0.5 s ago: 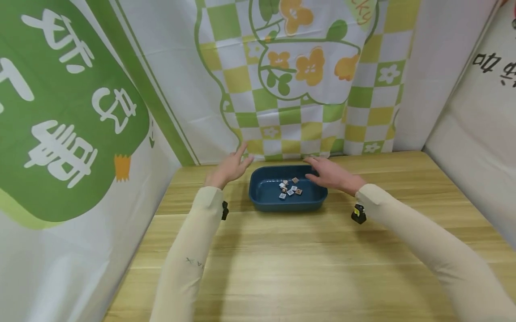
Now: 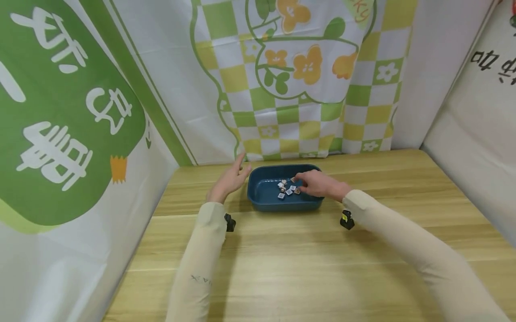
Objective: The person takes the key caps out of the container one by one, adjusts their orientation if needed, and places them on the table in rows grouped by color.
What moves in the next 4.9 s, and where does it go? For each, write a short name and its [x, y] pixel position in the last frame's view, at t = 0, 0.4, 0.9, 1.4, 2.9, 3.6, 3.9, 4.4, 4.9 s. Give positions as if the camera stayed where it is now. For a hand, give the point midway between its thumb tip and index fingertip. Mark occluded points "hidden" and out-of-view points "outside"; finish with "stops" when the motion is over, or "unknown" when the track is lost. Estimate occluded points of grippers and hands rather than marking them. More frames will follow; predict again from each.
pink key cap: [297, 191] hidden hidden hidden [294, 183] [300, 179] [306, 176] [313, 177] [321, 179]
left hand: [243, 157] [243, 167] [245, 172] [246, 175] [247, 180] stops
right hand: [287, 184] [285, 189] [287, 192] [287, 191] [284, 184] [289, 180] [295, 178] [302, 179] [310, 180]

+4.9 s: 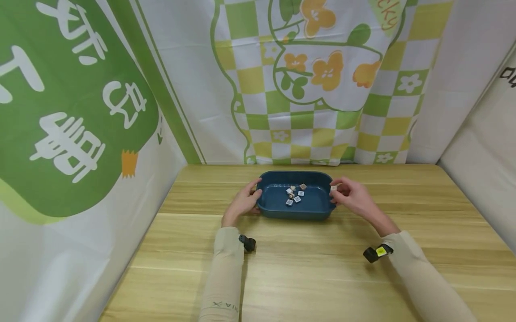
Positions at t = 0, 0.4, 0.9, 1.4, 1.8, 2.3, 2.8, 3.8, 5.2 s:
pink key cap: [333, 189] [345, 192] [350, 200] [348, 211] [345, 219] [346, 223] [346, 224] [346, 225] hidden
right hand: [321, 189] [333, 192] [339, 200] [337, 212] [335, 219] [336, 223] [336, 222] [327, 208] [297, 186]

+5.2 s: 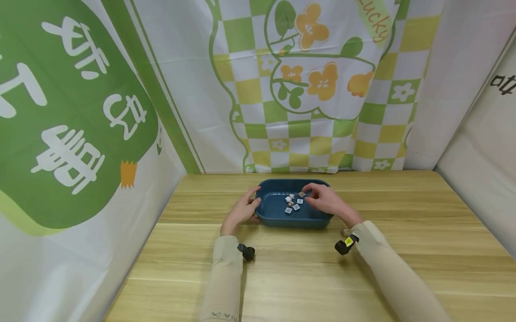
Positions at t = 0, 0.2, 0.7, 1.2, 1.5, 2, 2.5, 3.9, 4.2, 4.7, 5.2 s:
pink key cap: [302, 194] [302, 194] [302, 194] [301, 194] [302, 195] [304, 195] hidden [300, 195] [301, 194] [308, 195] [319, 198]
right hand: [296, 194] [294, 193] [292, 193] [292, 194] [292, 194] [293, 197] [296, 195] [291, 197] [291, 196] [298, 196] [307, 199]

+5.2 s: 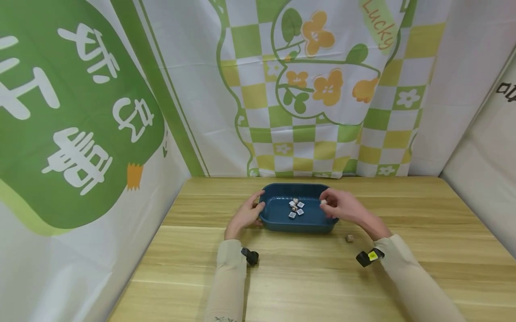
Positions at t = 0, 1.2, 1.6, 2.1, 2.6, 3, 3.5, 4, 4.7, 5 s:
pink key cap: [323, 203] [350, 213] [356, 221] [360, 228] [361, 236] stops
right hand: [311, 203] [338, 214] [345, 221] [349, 228] [350, 235] [350, 235] [351, 236] [351, 231] [339, 218] [331, 213]

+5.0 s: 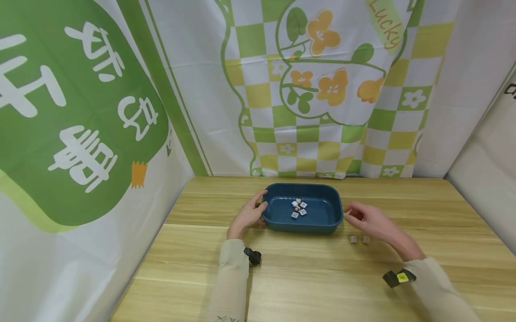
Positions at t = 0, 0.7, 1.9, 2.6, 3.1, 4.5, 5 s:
right hand: [334, 214] [314, 209] [294, 204] [288, 205] stops

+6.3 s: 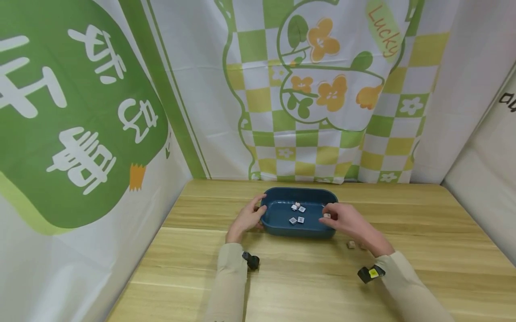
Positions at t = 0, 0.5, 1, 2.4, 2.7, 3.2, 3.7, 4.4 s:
pink key cap: [327, 216] [342, 220] [357, 229] [375, 244] stops
right hand: [312, 218] [327, 221] [342, 228] [360, 246] [362, 247] [362, 247] [364, 247] [358, 234]

